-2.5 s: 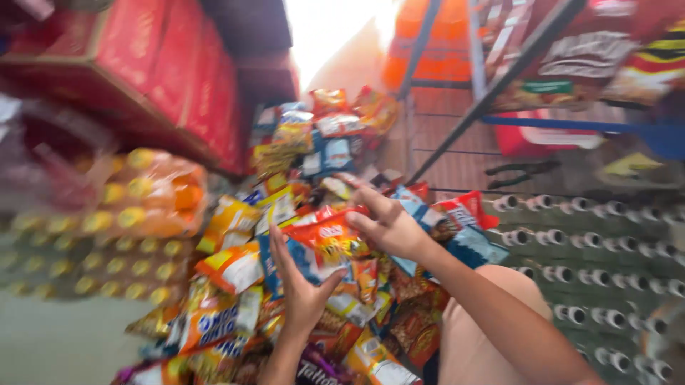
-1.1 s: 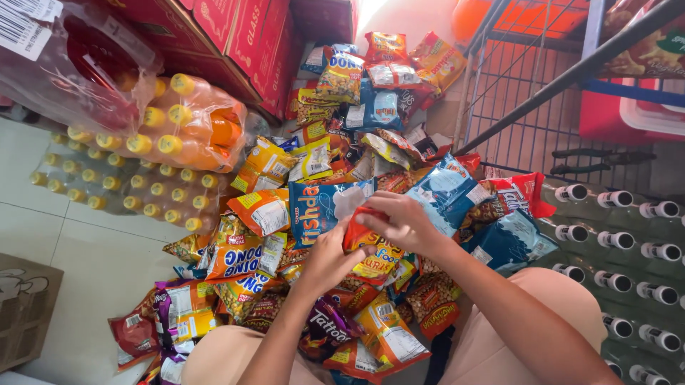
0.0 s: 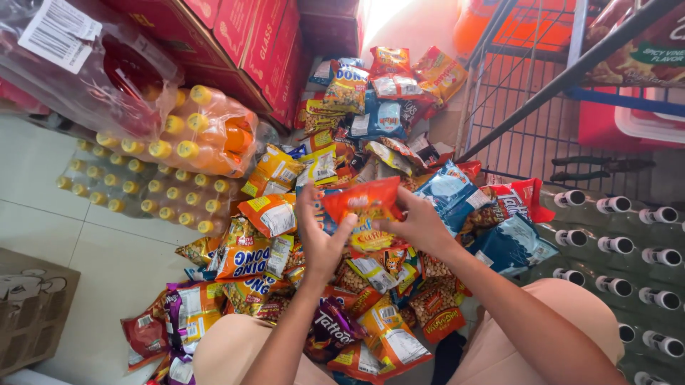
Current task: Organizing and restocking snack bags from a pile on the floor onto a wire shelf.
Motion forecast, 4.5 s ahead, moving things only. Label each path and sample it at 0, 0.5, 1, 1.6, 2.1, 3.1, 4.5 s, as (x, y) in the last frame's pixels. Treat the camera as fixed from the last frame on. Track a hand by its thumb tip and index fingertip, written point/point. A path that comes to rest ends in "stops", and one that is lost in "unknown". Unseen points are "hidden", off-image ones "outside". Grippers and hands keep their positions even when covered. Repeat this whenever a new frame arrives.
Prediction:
orange Oishi Spicy Seafood Curls bag: (366, 217) (369, 241) (362, 239) (373, 198) (392, 229) (398, 206) outside
left hand: (355, 218)/(322, 184) (363, 208)/(358, 208) (352, 198)/(339, 206) (368, 208)/(347, 187) (398, 243)/(370, 213) (392, 223)/(384, 207) outside
right hand: (371, 224)/(378, 200) (370, 245)/(376, 214) (369, 249)/(372, 219) (385, 202)/(385, 181) (394, 211)/(391, 185) (445, 175)/(447, 147) outside

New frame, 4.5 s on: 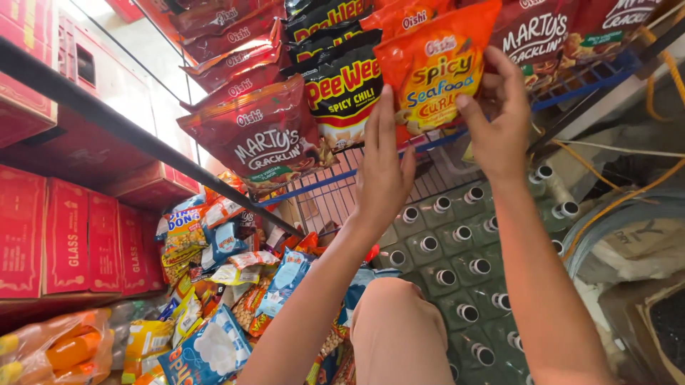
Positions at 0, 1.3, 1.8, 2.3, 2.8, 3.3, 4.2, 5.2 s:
orange Oishi Spicy Seafood Curls bag: (439, 75) (432, 61) (430, 61) (433, 60) (436, 57) (445, 63) (444, 61) (432, 101)
left hand: (411, 149)/(383, 93) (426, 160)/(416, 117) (392, 175)/(374, 138) (399, 171)/(373, 130) (396, 172)/(384, 131) (448, 167)/(451, 118) (442, 166)/(446, 120) (420, 215)/(437, 188)
right hand: (457, 97)/(487, 58) (432, 114)/(451, 73) (427, 117)/(452, 72) (418, 116)/(441, 82) (485, 118)/(522, 76) (493, 105)/(544, 46) (584, 61)/(632, 7) unknown

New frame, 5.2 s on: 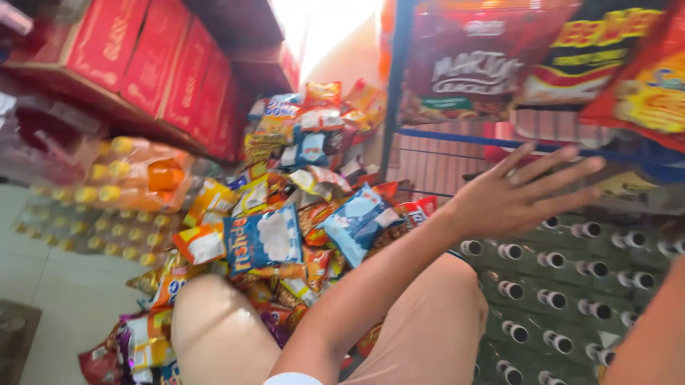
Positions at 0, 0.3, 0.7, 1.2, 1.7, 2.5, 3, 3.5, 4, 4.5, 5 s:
orange Oishi Spicy Seafood Curls bag: hidden hidden (368, 191) (368, 191) (354, 197) (360, 193) (339, 188) (277, 228) (273, 222) (270, 231) (256, 238)
light and dark blue snack bag: (361, 222) (361, 222) (344, 220) (296, 229) (193, 242) stops
left hand: (540, 206)/(590, 188) (385, 253)/(390, 226) (311, 266)/(305, 234) (304, 275)/(301, 244) (299, 269)/(305, 251) (299, 266)/(306, 248) (296, 262)/(303, 242) (288, 241)/(265, 196) (261, 222)/(270, 213) (242, 210)/(249, 206) (236, 214)/(223, 196)

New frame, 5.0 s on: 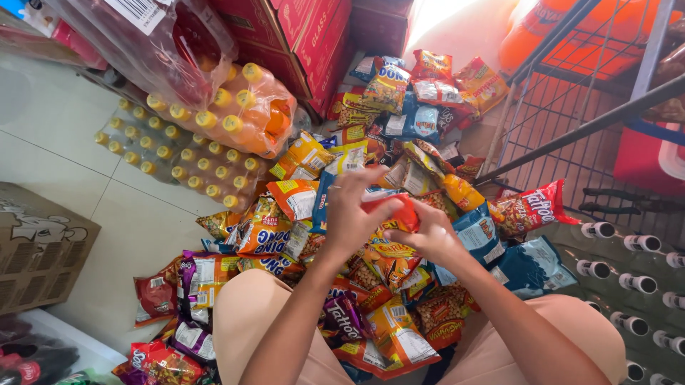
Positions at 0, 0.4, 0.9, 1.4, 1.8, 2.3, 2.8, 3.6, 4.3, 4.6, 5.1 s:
orange Oishi Spicy Seafood Curls bag: (390, 222) (387, 242) (386, 237) (396, 216) (403, 226) (411, 215) (421, 205) (415, 187) (637, 144) outside outside
left hand: (388, 192)/(375, 166) (391, 197)/(391, 195) (385, 190)/(369, 199) (362, 182)/(372, 193) (362, 181)/(382, 190) (395, 200)/(399, 200) (421, 214)/(408, 195) (414, 201)/(400, 180) (567, 194)/(563, 167) outside outside
right hand: (386, 233)/(395, 203) (382, 242)/(390, 218) (386, 237)/(390, 221) (417, 200)/(410, 188) (439, 182)/(432, 186) (458, 178)/(450, 184) (465, 175)/(458, 176) (423, 211)/(427, 186) (638, 193)/(666, 154) outside outside

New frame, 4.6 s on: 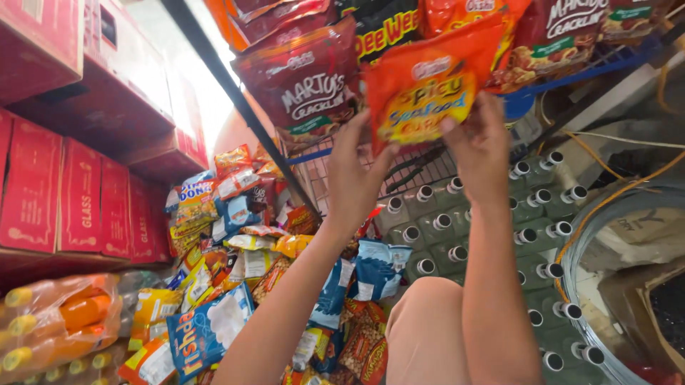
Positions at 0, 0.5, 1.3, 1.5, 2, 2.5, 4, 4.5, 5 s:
orange Oishi Spicy Seafood Curls bag: (430, 88) (486, 53) (491, 58) (496, 59) (496, 56) (500, 60) (488, 72) (488, 72) hidden
left hand: (393, 148)/(368, 111) (455, 110)/(433, 74) (456, 108)/(433, 73) (459, 108)/(436, 76) (457, 110)/(436, 78) (458, 114)/(437, 80) (539, 116)/(583, 72) (558, 125)/(590, 90) (361, 319)/(362, 294)
right hand: (445, 123)/(458, 91) (498, 91)/(514, 66) (457, 95)/(489, 42) (465, 99)/(497, 48) (523, 82)/(601, 21) (525, 77)/(597, 11) (603, 54)/outside (620, 57)/outside unknown

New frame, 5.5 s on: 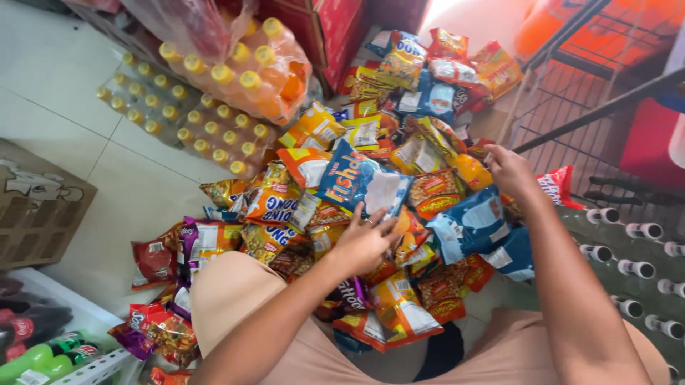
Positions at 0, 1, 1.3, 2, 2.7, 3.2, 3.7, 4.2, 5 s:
dark red Marty's Cracklin' bag: (154, 262) (154, 262) (154, 262) (154, 262) (144, 270) (140, 240) (313, 185) (388, 196) (388, 199)
light and dark blue snack bag: (471, 224) (459, 267) (456, 253) stops
blue Fishda snack bag: (364, 184) (376, 206) (375, 204) (391, 195) (391, 195) (391, 195) (391, 195) (391, 195) hidden
left hand: (384, 254)/(396, 236) (389, 250)/(389, 244) (293, 208)/(292, 204) (200, 234)/(198, 221) (172, 261)/(159, 248) (156, 255)/(136, 249) (297, 203)/(300, 186) (344, 189)/(365, 160) (353, 161)/(371, 155)
right hand: (485, 159)/(484, 147) (433, 227)/(438, 204) (350, 249)/(341, 222) (312, 228)/(289, 208) (297, 226)/(276, 209) (307, 227)/(294, 206) (342, 226)/(351, 133) (402, 198)/(417, 185) (410, 197)/(408, 191)

